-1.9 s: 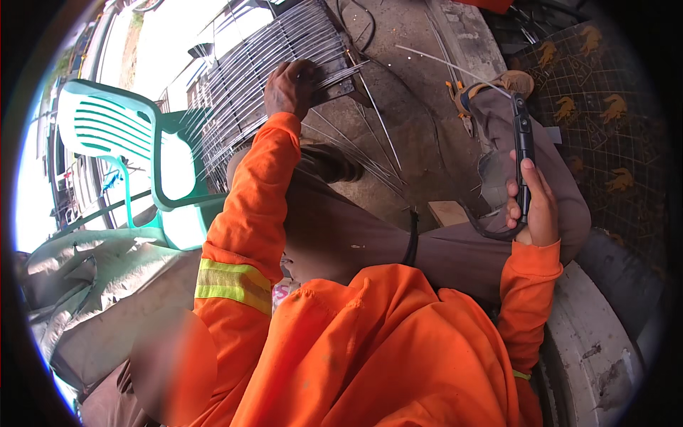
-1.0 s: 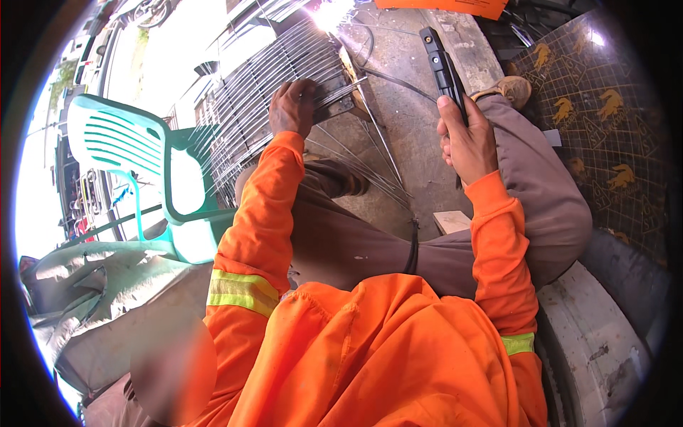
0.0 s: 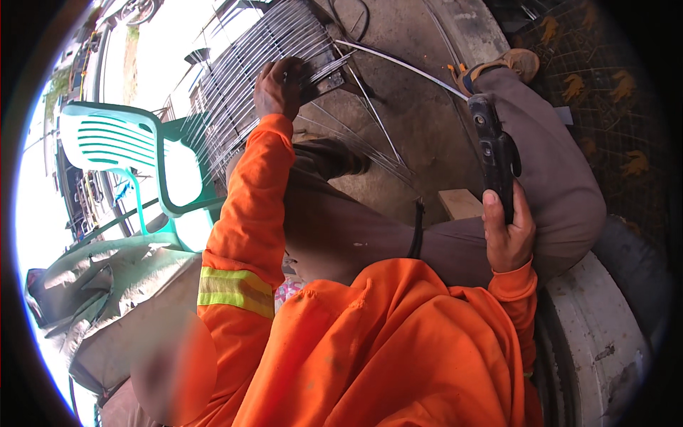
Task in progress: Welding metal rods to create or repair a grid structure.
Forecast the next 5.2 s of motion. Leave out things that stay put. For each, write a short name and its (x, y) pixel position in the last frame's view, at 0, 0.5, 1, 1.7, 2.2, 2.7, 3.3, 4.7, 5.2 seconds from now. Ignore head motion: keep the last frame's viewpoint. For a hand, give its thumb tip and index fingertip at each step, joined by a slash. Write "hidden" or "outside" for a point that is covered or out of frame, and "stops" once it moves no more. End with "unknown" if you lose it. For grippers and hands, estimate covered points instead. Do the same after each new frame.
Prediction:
black electrode holder with welding rod: (495, 149) (494, 149) (498, 148) (493, 148) (511, 136) (512, 131) (513, 128) hidden (512, 128)
small bunch of thin metal rods: (308, 79) (309, 80) (309, 80) (309, 79) (303, 84) (294, 93) (298, 88) (308, 78) (309, 80)
left hand: (299, 67)/(299, 66) (298, 67)/(299, 65) (300, 79)/(298, 66) (303, 70)/(300, 64) (291, 74)/(292, 68) (273, 89)/(276, 87) (288, 89)/(286, 84) (313, 79)/(311, 62) (309, 75)/(308, 68)
right hand: (489, 195)/(495, 172) (489, 194)/(496, 173) (491, 194)/(495, 173) (488, 193)/(495, 169) (502, 180)/(497, 171) (503, 172)/(497, 173) (503, 171)/(498, 168) unknown

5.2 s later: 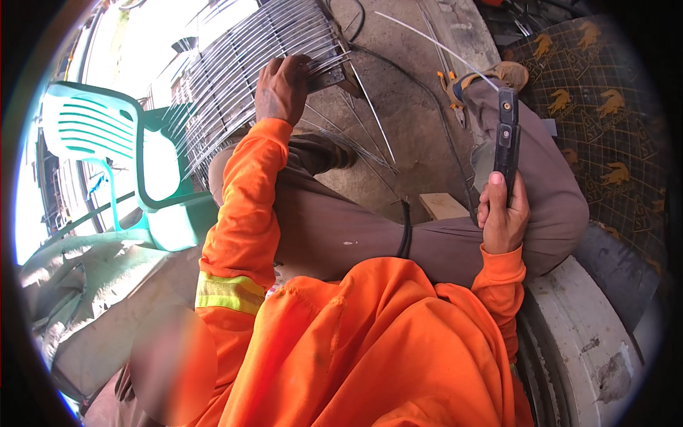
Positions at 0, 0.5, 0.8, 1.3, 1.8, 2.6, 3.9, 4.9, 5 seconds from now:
black electrode holder with welding rod: (507, 137) (509, 137) (507, 137) (506, 138) (505, 151) (503, 159) (494, 158) (464, 62) (460, 59)
right hand: (497, 173)/(489, 172) (497, 174)/(491, 172) (497, 173)/(491, 170) (496, 175)/(490, 171) (497, 189)/(492, 177) (499, 197)/(491, 187) (490, 196)/(487, 179) (466, 86)/(459, 105) (461, 82)/(456, 100)

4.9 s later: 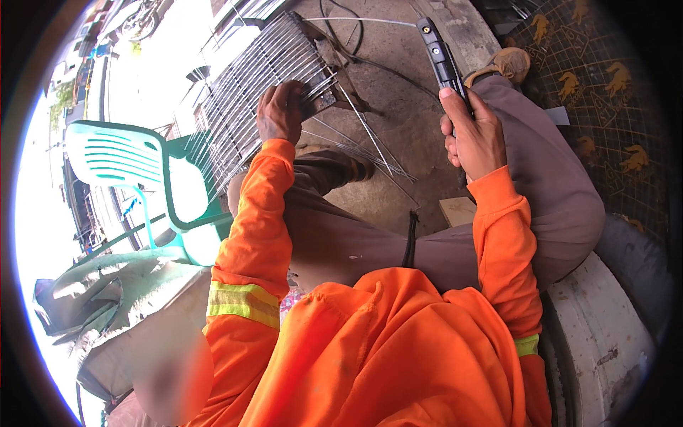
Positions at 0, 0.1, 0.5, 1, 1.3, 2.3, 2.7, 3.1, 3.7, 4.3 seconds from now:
black electrode holder with welding rod: (443, 64) (439, 62) (452, 45) (441, 46) (446, 48) (491, 159) stops
right hand: (447, 89)/(447, 109) (442, 86)/(443, 105) (454, 68)/(452, 84) (444, 68)/(445, 84) (451, 78)/(448, 92) (487, 206)/(494, 180) unknown

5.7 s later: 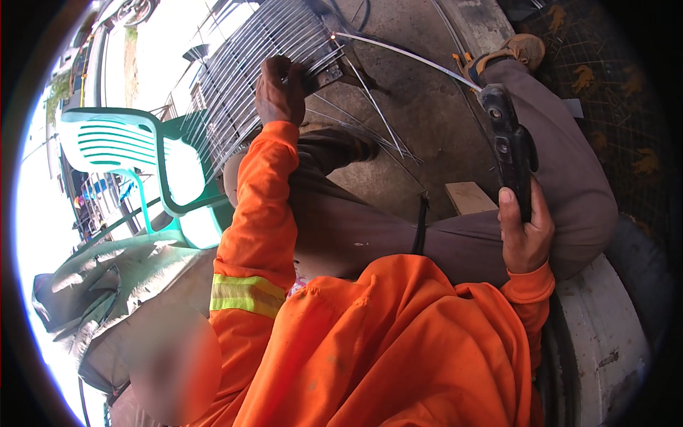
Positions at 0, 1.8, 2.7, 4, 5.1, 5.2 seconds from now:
black electrode holder with welding rod: (510, 144) (536, 136) (534, 130) (526, 136) (517, 141) (513, 143)
small bunch of thin metal rods: (302, 74) (294, 91) (296, 82) stops
left hand: (298, 66)/(288, 64) (290, 95)/(288, 93) (289, 80)/(287, 78) (300, 71)/(287, 78) stops
right hand: (507, 191)/(511, 165) (523, 182)/(520, 169) (522, 176)/(518, 162) (517, 182)/(515, 168) (512, 186)/(513, 165) (510, 188)/(513, 167)

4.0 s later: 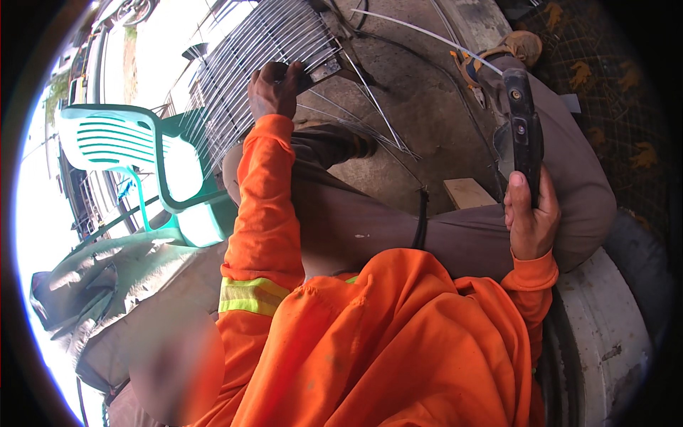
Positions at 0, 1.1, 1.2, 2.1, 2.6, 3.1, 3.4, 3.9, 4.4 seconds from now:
black electrode holder with welding rod: (524, 127) (514, 133) (511, 135) stops
left hand: (299, 66)/(286, 73) (299, 66)/(286, 74) (299, 65)/(286, 74) (300, 67)/(286, 74) (299, 65)/(285, 73) (301, 63)/(281, 67) (299, 64)/(282, 67) (300, 64)/(282, 65) (283, 96)/(268, 90)

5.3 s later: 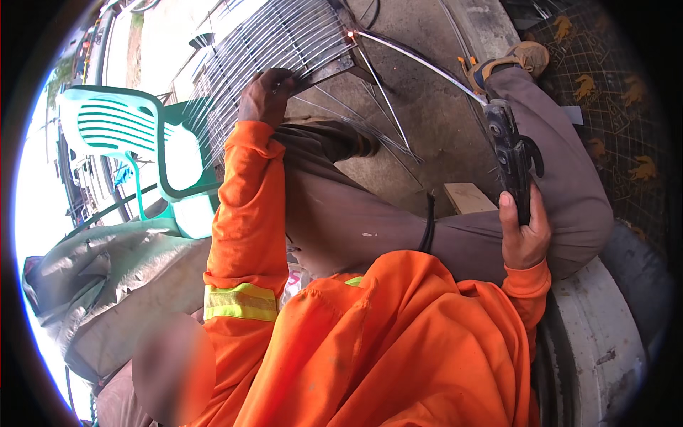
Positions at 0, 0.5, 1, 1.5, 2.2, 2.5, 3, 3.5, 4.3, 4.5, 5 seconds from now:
left hand: (291, 81)/(287, 75) (292, 82)/(288, 76) (291, 80)/(287, 75) (309, 75)/(314, 57) (309, 80)/(316, 56) (309, 80)/(316, 57) (306, 80)/(315, 57) (302, 75)/(296, 62) (302, 75)/(297, 60) (302, 75)/(297, 61) (310, 80)/(312, 67)

